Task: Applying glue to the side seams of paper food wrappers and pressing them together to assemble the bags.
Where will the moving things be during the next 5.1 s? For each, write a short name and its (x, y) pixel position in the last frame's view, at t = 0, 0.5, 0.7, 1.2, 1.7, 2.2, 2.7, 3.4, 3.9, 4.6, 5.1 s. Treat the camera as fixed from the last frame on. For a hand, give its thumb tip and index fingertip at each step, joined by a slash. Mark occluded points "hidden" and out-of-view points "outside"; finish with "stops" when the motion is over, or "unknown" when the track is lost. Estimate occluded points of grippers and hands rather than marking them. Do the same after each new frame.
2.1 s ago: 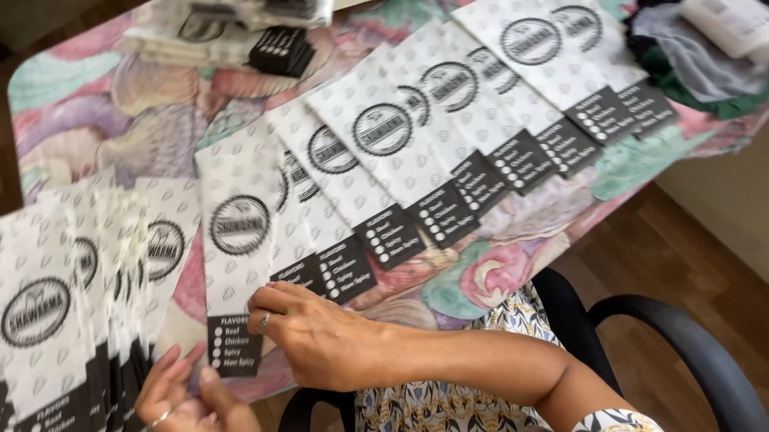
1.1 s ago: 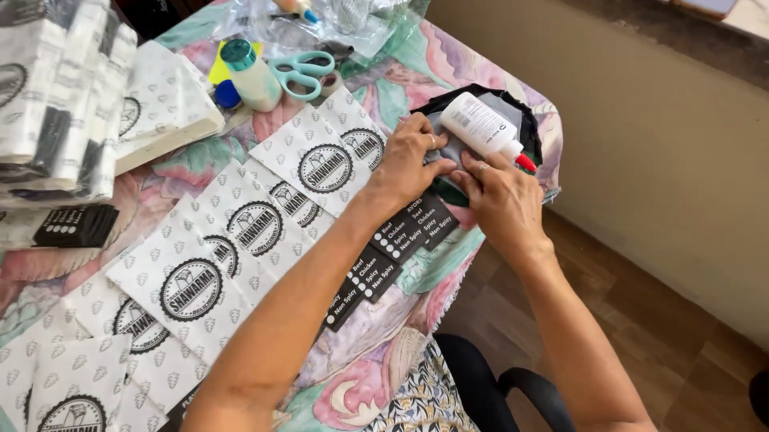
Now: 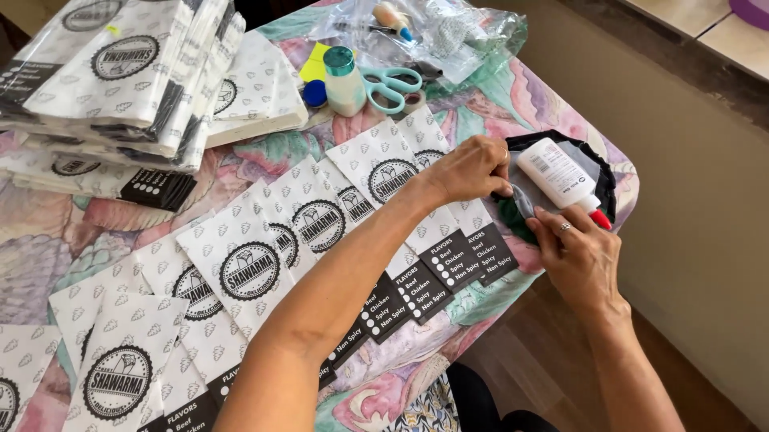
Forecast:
stack of shawarma paper wrappers: (294, 264) (294, 264) (294, 264) (296, 272) (270, 281) (260, 274) (257, 284) (246, 302) (252, 291) (282, 283) (170, 314)
left hand: (512, 190)/(498, 185) (486, 170)/(502, 185) (431, 166)/(490, 158) (129, 389)/(81, 347) (209, 334)/(144, 305) (185, 321)/(116, 311) (155, 332)/(110, 320) (105, 351)/(95, 336) (139, 354)/(104, 325) (172, 355)/(147, 328) (117, 362)/(128, 365)
right hand: (531, 218)/(533, 211) (547, 231)/(545, 222) (562, 245)/(547, 220) (432, 294)/(431, 239) (354, 325)/(348, 283) (283, 283)/(293, 209) (239, 317)/(240, 256) (219, 336)/(239, 269) (202, 341)/(193, 288) (237, 322)/(246, 285) (150, 339)/(160, 337)

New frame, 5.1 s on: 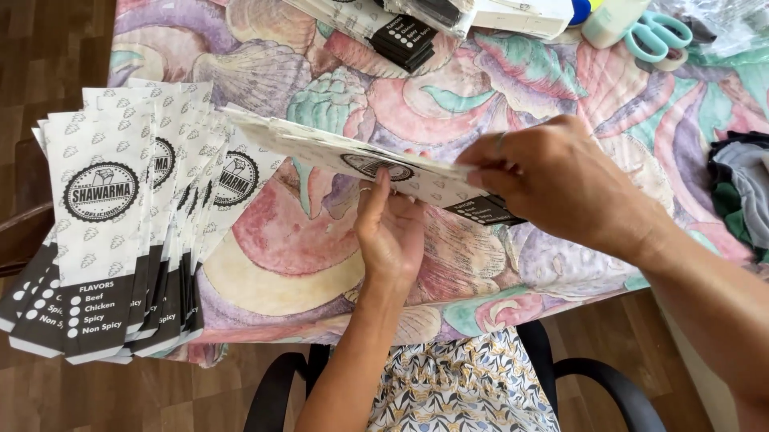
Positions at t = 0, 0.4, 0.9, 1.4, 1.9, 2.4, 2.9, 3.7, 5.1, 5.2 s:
stack of shawarma paper wrappers: (379, 166) (390, 181) (441, 193) (466, 203) (463, 208) (444, 218) (442, 218) (443, 219) (436, 223) (450, 218)
left hand: (388, 178)/(390, 185) (382, 188)/(375, 155) (356, 230)/(297, 171) (392, 227)/(347, 166) (395, 238)/(352, 172) (389, 238)/(344, 175) (387, 234)/(353, 182) (391, 235)/(352, 177) stops
right hand: (468, 164)/(465, 168) (537, 275)/(517, 166) (529, 215)/(547, 187) (607, 206)/(607, 197) (637, 237)/(627, 166) (577, 205)/(574, 199) (575, 219)/(581, 205) (573, 198)/(575, 192) (584, 234)/(588, 228) (581, 247)/(583, 238)

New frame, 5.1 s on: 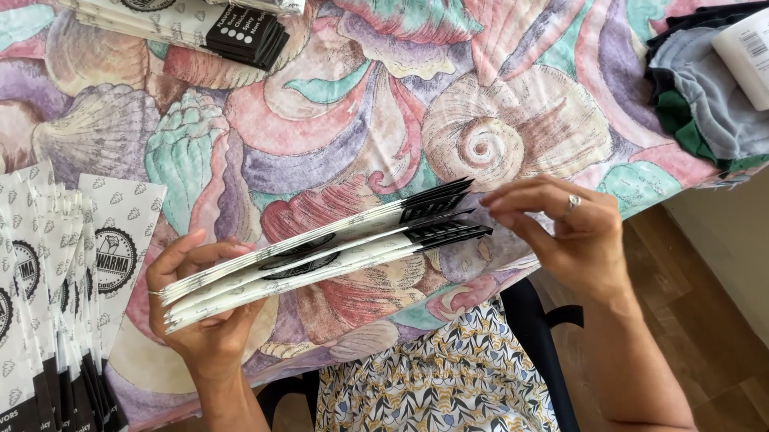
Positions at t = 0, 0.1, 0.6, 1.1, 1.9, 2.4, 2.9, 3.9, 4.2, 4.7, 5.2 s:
right hand: (492, 220)/(492, 214) (490, 238)/(487, 229) (479, 224)/(484, 209) (483, 233)/(494, 226) (480, 258)/(489, 212) (483, 233)/(493, 221) (460, 227)/(484, 162) (492, 189)/(489, 185) (472, 194)/(475, 180) (481, 219)/(480, 179) (475, 202)/(477, 183)

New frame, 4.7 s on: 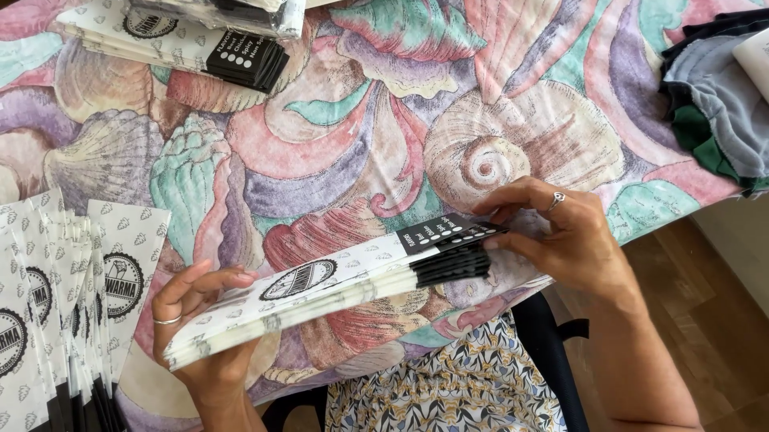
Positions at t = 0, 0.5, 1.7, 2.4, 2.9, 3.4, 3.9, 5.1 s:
left hand: (264, 319)/(202, 267) (265, 311)/(204, 264) (278, 313)/(231, 266) (276, 322)/(228, 279) (282, 323)/(226, 279) (277, 317)/(231, 273) (279, 316)/(232, 271) (279, 311)/(234, 268)
right hand: (484, 245)/(482, 205) (478, 228)/(479, 209) (447, 286)/(455, 206) (456, 279)/(476, 193) (504, 238)/(485, 221) (498, 211)/(492, 204) (483, 225)/(482, 201) (489, 224)/(491, 218)

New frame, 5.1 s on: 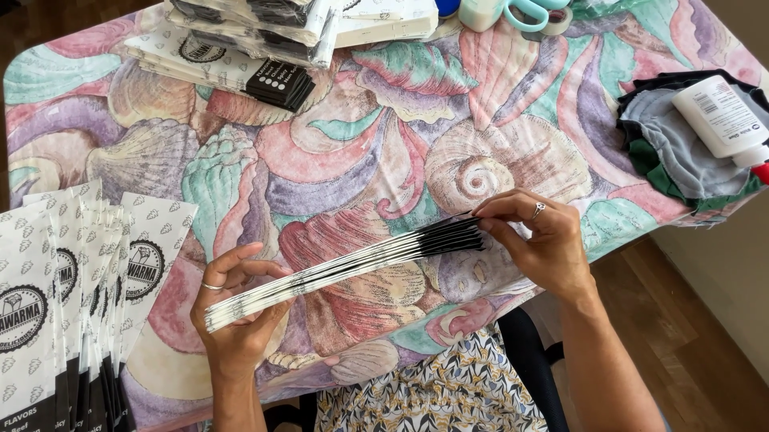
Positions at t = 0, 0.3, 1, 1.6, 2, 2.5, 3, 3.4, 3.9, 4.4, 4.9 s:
stack of shawarma paper wrappers: (342, 266) (343, 268) (349, 291) (381, 427) outside outside outside (314, 382) (356, 318) (341, 260) (167, 112)
left hand: (292, 290)/(257, 248) (294, 292)/(259, 247) (299, 308)/(260, 264) outside outside outside outside outside/(258, 420) (301, 380)/(296, 329) (276, 292)/(254, 257) (72, 118)/(32, 62)
right hand: (479, 223)/(481, 217) (478, 223)/(479, 210) (511, 269)/(527, 246) outside outside outside (346, 398)/(317, 371) (314, 404)/(324, 378) (456, 241)/(435, 206) (446, 234)/(433, 211) (298, 127)/(297, 101)

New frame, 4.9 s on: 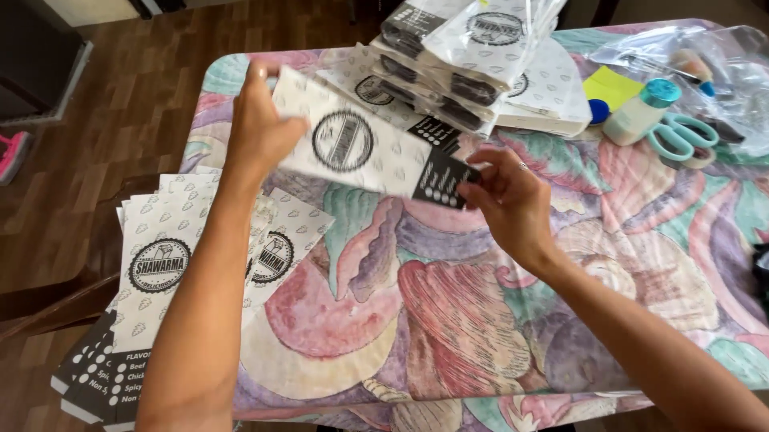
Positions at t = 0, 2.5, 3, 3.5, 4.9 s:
stack of shawarma paper wrappers: (367, 144) hidden (352, 95) stops
pile of gray, green and black cloths: (762, 278) outside hidden hidden (740, 277)
small bunch of shawarma paper wrappers: hidden hidden hidden (281, 261) (369, 260)
left hand: (293, 128)/(286, 81) outside (361, 216)/(368, 199) (319, 300)/(291, 255) (524, 372)/(512, 342)
right hand: (464, 185)/(472, 165) (764, 290)/(766, 279) unknown

